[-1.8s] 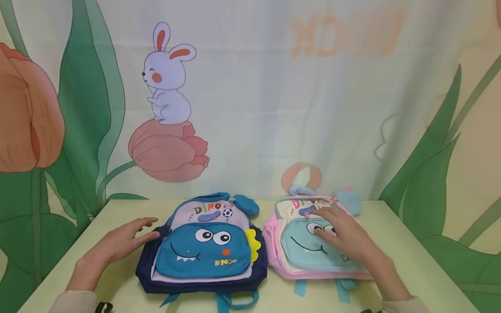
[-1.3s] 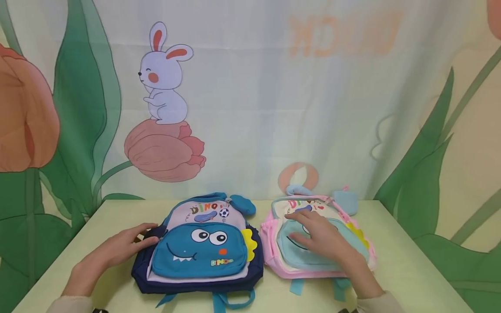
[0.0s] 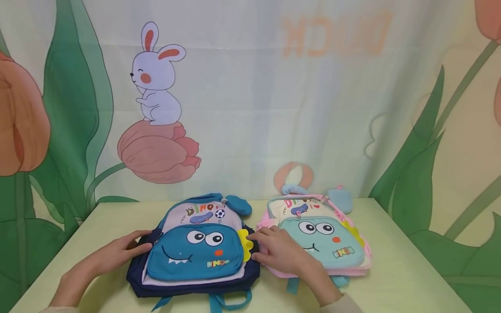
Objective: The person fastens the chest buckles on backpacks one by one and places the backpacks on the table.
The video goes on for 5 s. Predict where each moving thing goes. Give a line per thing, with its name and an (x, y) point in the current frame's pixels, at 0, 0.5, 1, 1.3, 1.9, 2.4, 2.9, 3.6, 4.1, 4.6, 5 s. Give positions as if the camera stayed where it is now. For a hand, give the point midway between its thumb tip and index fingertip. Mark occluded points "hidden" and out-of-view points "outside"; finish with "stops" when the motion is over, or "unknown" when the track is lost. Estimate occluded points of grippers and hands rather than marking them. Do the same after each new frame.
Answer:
navy and teal dinosaur backpack: (195, 247) (195, 247) (196, 247) (195, 246) (195, 246) (194, 244) (195, 243) (196, 242) (197, 241) (198, 239) (200, 238)
left hand: (160, 232) (160, 233) (161, 232) (160, 230) (160, 228) (160, 225) (160, 223) (161, 219) (163, 216) (164, 211) (164, 209)

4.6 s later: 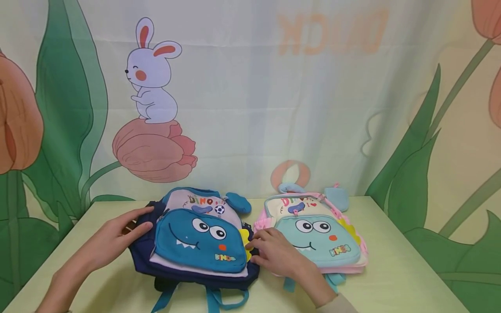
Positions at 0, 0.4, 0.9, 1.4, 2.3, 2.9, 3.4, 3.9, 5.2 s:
left hand: (161, 210) (161, 208) (161, 207) (163, 205) (168, 206) (166, 202) (179, 205) (183, 210) (178, 209)
right hand: (248, 246) (248, 246) (249, 246) (248, 247) (246, 250) (241, 252) (235, 256) (231, 261) (225, 210)

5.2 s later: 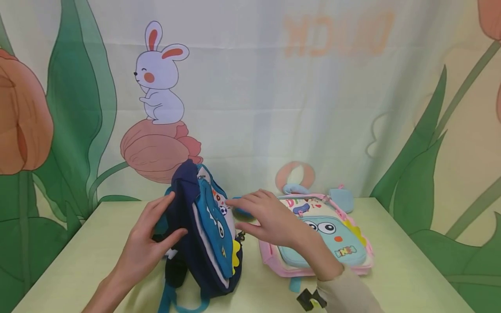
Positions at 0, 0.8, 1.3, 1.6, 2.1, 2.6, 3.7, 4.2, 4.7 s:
left hand: (185, 209) (184, 207) (184, 208) (185, 208) (187, 210) (184, 209) (182, 208) (190, 216) (200, 222)
right hand: (232, 210) (200, 185) (184, 191) (183, 192) (190, 196) (192, 196) (201, 197) (215, 202) (230, 203)

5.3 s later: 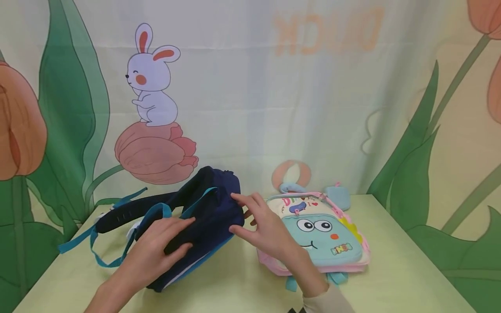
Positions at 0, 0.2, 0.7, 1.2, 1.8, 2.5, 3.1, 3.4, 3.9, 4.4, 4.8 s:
navy and teal dinosaur backpack: (193, 229) (191, 229) (187, 241) (183, 245) stops
left hand: (198, 228) (200, 235) (206, 246) (207, 262) (206, 271) (207, 266) (186, 242) (177, 237) (170, 234) (169, 234) (177, 237)
right hand: (232, 207) (234, 214) (236, 228) (235, 238) (234, 250) stops

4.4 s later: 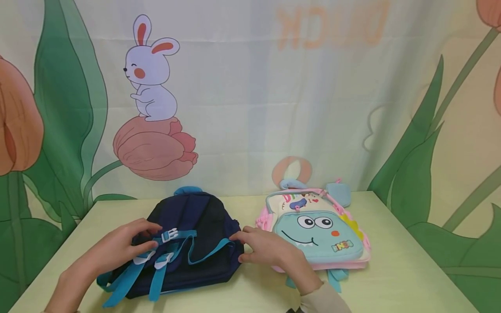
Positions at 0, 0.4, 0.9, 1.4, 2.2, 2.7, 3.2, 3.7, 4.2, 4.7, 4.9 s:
left hand: (169, 231) (176, 233) (176, 232) (172, 229) (165, 222) (160, 216) (156, 214) (152, 217) (152, 221) stops
right hand: (235, 243) (235, 243) (236, 243) (234, 242) (217, 238) (202, 237) (189, 233) (177, 236) (171, 242) stops

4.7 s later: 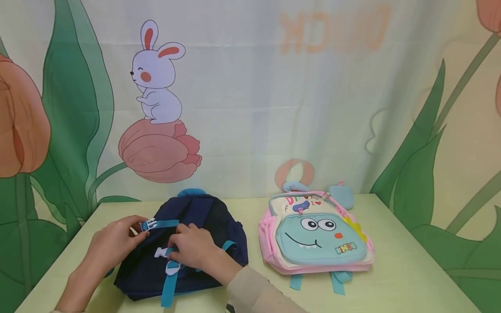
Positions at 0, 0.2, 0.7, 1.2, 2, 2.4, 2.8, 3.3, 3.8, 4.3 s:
left hand: (156, 224) (156, 224) (156, 224) (157, 225) (163, 226) (174, 229) (180, 232) (183, 234) stops
right hand: (176, 245) (176, 244) (184, 238) (198, 235) (202, 238) (202, 239) (202, 240) (201, 241) stops

